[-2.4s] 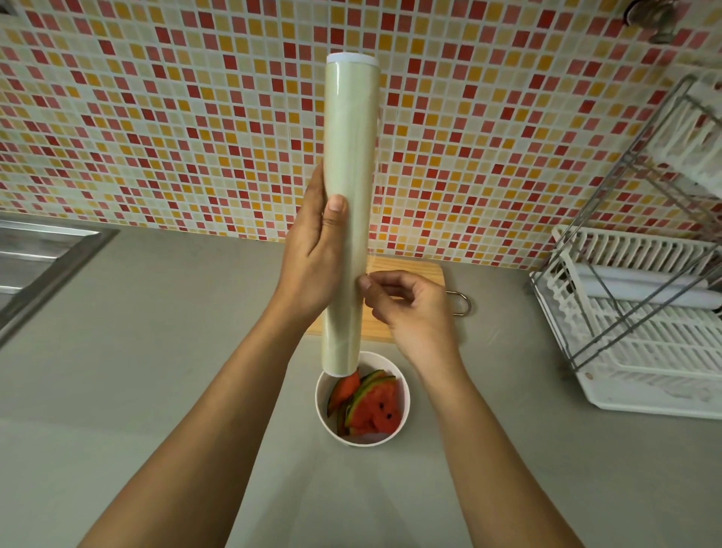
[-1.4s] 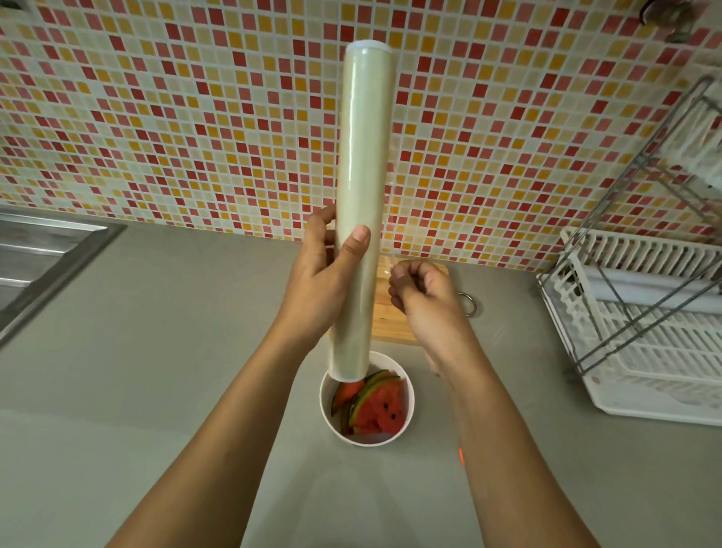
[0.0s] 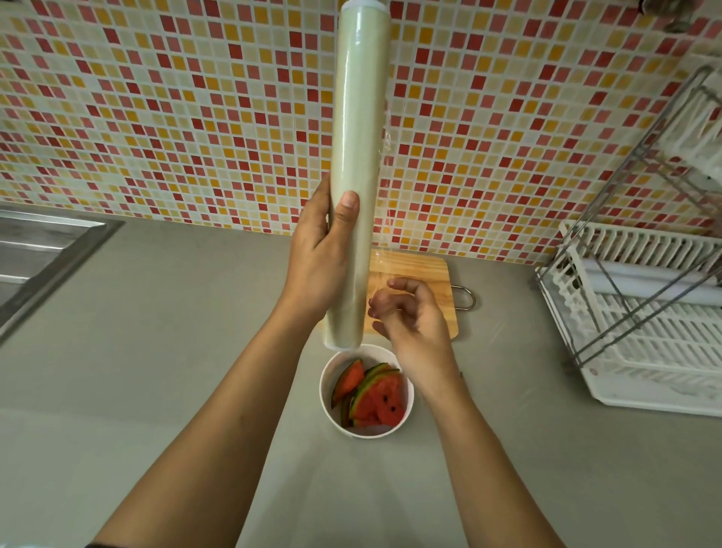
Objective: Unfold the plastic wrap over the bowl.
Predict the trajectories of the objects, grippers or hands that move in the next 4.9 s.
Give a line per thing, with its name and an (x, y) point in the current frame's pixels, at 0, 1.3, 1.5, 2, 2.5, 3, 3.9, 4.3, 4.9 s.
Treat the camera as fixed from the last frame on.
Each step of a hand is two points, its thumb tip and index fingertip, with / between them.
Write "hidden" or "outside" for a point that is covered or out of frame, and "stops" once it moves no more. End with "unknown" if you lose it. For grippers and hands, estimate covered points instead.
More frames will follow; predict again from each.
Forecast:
roll of plastic wrap: (355, 181) (369, 342) (372, 343) (374, 351) (369, 345) (375, 362) (376, 375) stops
left hand: (350, 192)/(345, 172) (378, 327)/(371, 327) (377, 328)/(371, 326) (380, 335)/(373, 328) (372, 332)/(367, 331) (383, 345)/(375, 358) (393, 362)/(363, 353) stops
right hand: (374, 292)/(380, 289) (421, 324)/(414, 343) (435, 314)/(407, 339) (428, 248)/(421, 259) (407, 323)/(398, 343) (432, 341)/(421, 353) (402, 291)/(392, 303) (420, 303)/(404, 316) (433, 348)/(419, 358)

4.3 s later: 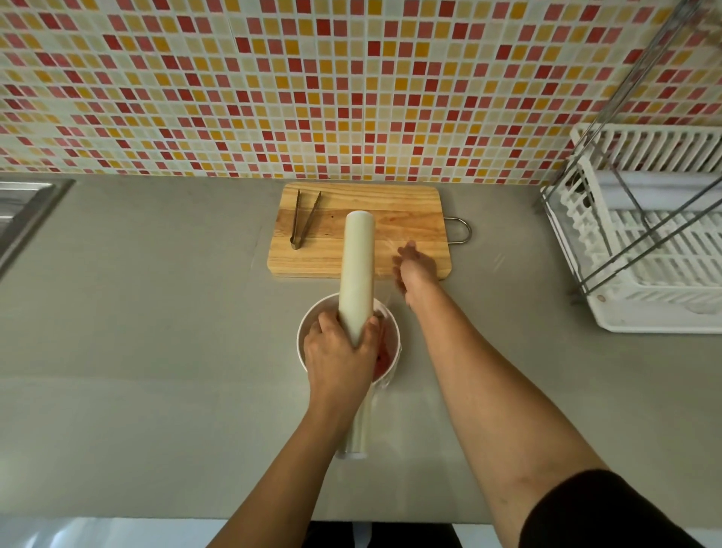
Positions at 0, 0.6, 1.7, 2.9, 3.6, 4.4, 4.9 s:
roll of plastic wrap: (355, 331) (352, 331) (352, 325) (302, 340) (285, 348) (284, 348) (265, 349)
white bowl of watermelon slices: (349, 340) (349, 340) (349, 340) (349, 340) (349, 340) (349, 340) (312, 344)
left hand: (372, 313)/(340, 306) (367, 311)/(336, 303) (347, 304)/(363, 313) (318, 320)/(305, 321) (296, 313)/(280, 315) (292, 313)/(288, 322) (277, 313)/(273, 317)
right hand: (406, 240)/(389, 257) (422, 289)/(406, 302) (411, 287)/(400, 298) (405, 298)/(395, 309) (400, 300)/(392, 312) (418, 300)/(403, 284) (398, 313)/(369, 303)

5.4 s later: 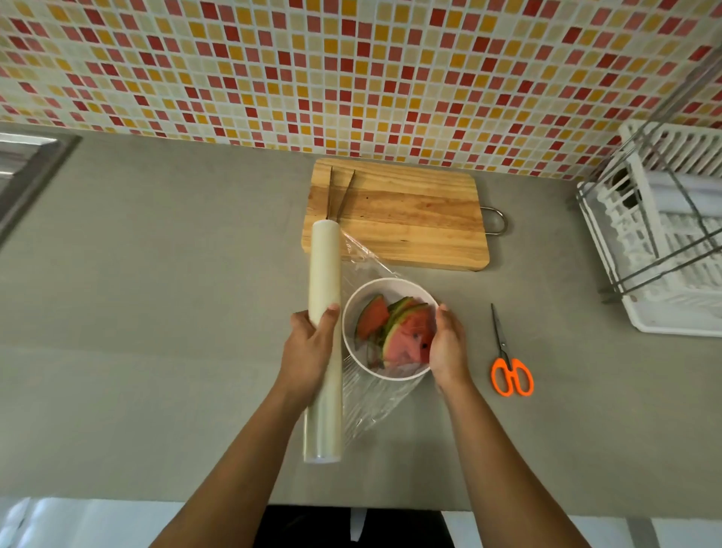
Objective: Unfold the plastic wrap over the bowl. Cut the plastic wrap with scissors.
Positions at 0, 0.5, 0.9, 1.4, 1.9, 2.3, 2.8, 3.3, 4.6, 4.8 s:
roll of plastic wrap: (325, 337) (362, 294) (360, 295) (360, 298) (359, 299) (355, 304) stops
orange-handled scissors: (504, 357) (504, 357) (504, 357) (504, 357) (504, 357) (504, 357) (504, 357) hidden (432, 358) (398, 379)
white bowl of watermelon slices: (390, 329) (424, 298) stops
left hand: (329, 303)/(321, 314) (375, 279)/(360, 268) (374, 302)/(355, 305) (372, 316)/(353, 321) (373, 344)/(354, 343) (358, 342)/(348, 346) (344, 343)/(339, 359) (343, 347)/(341, 364) (342, 347)/(339, 370) (340, 346)/(337, 372)
right hand: (440, 307)/(420, 309) (473, 285)/(457, 280) (475, 283)/(454, 282) (476, 281)/(454, 282) (475, 282)/(453, 285) (476, 282)/(453, 288) (476, 280)/(455, 280) (477, 278)/(445, 285) (430, 383)/(428, 361) (395, 401)/(397, 384)

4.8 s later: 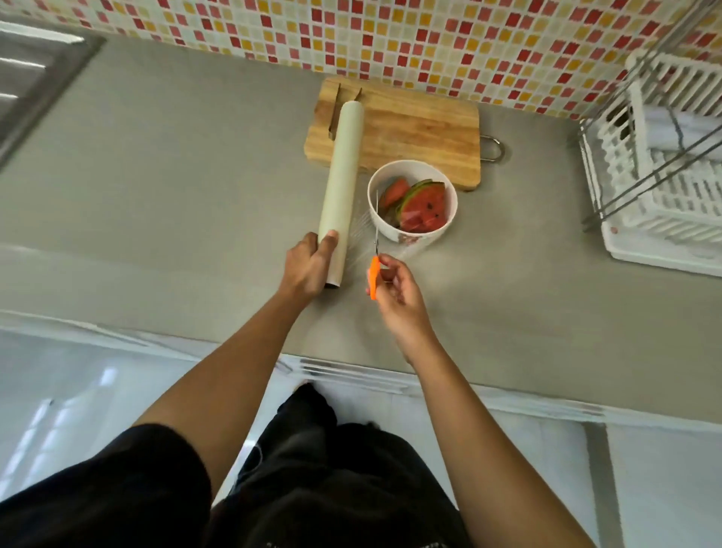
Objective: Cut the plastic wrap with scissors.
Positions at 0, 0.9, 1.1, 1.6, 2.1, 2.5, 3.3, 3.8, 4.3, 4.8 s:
roll of plastic wrap: (341, 192) (337, 194) (337, 195) (336, 189) (336, 189) (336, 188) (333, 192) (323, 199) (313, 199) (317, 204)
orange-handled scissors: (376, 256) (338, 321) (335, 307) (337, 305) (336, 286) (339, 282) (347, 242) (343, 222) (337, 221) (337, 218)
left hand: (328, 230)/(325, 256) (327, 228)/(323, 256) (327, 227)/(320, 256) (329, 222)/(319, 248) (327, 222)/(317, 247) (328, 223)/(317, 248) (322, 230)/(312, 254) (312, 239)/(300, 261) (298, 240)/(289, 264) (294, 222)/(293, 214)
right hand: (370, 273)/(374, 260) (322, 317)/(327, 332) (319, 302)/(322, 319) (325, 313)/(328, 317) (330, 289)/(324, 303) (327, 286)/(330, 295) (337, 242)/(341, 255) (334, 222)/(334, 234) (327, 221)/(330, 230) (322, 221)/(332, 226)

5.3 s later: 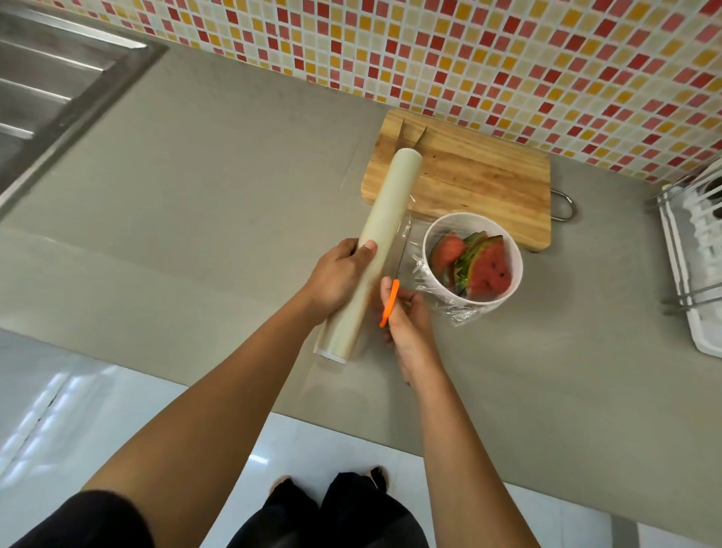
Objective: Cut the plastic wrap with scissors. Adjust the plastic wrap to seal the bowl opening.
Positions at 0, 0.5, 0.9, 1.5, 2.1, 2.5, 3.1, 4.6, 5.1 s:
roll of plastic wrap: (371, 253) (368, 254) (359, 252) (351, 250) (340, 252) (329, 248) (306, 245) (273, 253) (270, 251)
orange-handled scissors: (396, 280) (391, 259) (387, 255) (390, 242) (381, 239) (386, 221) (377, 202) (330, 273) (335, 272)
left hand: (373, 240)/(376, 252) (368, 239)/(372, 252) (360, 239)/(366, 255) (351, 236)/(357, 251) (338, 236)/(344, 242) (328, 232)/(334, 239) (305, 230)/(314, 237) (264, 228)/(262, 234) (372, 220)/(378, 239)
right hand: (382, 274)/(386, 295) (383, 248)/(379, 276) (376, 244)/(373, 267) (381, 227)/(370, 255) (374, 217)/(356, 263) (377, 200)/(363, 235) (369, 178)/(354, 215) (325, 268)/(348, 261) (529, 214)/(525, 222)

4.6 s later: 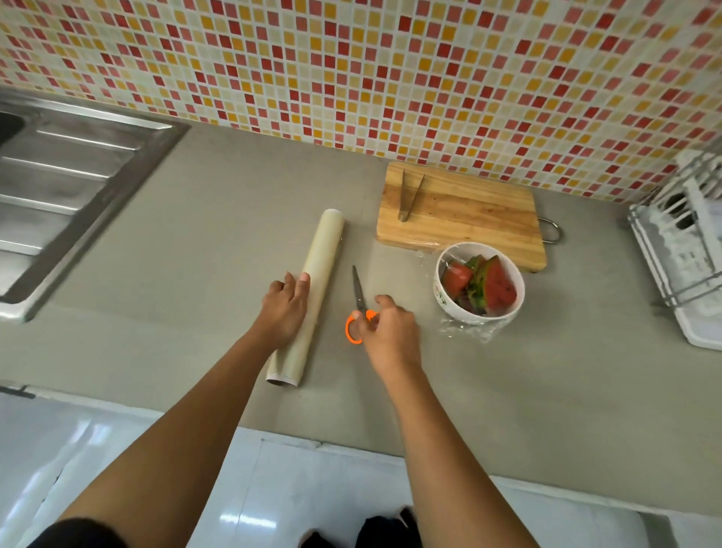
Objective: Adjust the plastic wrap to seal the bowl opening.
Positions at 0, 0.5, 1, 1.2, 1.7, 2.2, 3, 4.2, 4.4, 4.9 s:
white bowl of watermelon slices: (479, 282) (479, 282) (477, 299) (472, 312) (472, 314) (475, 311) stops
left hand: (303, 274)/(296, 279) (399, 258)/(403, 274) (421, 246)/(433, 261) (443, 237)/(454, 261) (452, 249)/(445, 273) (461, 247)/(440, 279) (446, 246)/(442, 259) (432, 275)/(445, 249) stops
right hand: (363, 303)/(380, 296) (531, 241)/(527, 248) (535, 274)/(492, 294) (532, 287)/(488, 315) (512, 267)/(506, 290) (540, 258)/(511, 267) (539, 255)/(505, 263) (552, 263)/(500, 294) (571, 277)/(525, 296) (558, 281)/(504, 272)

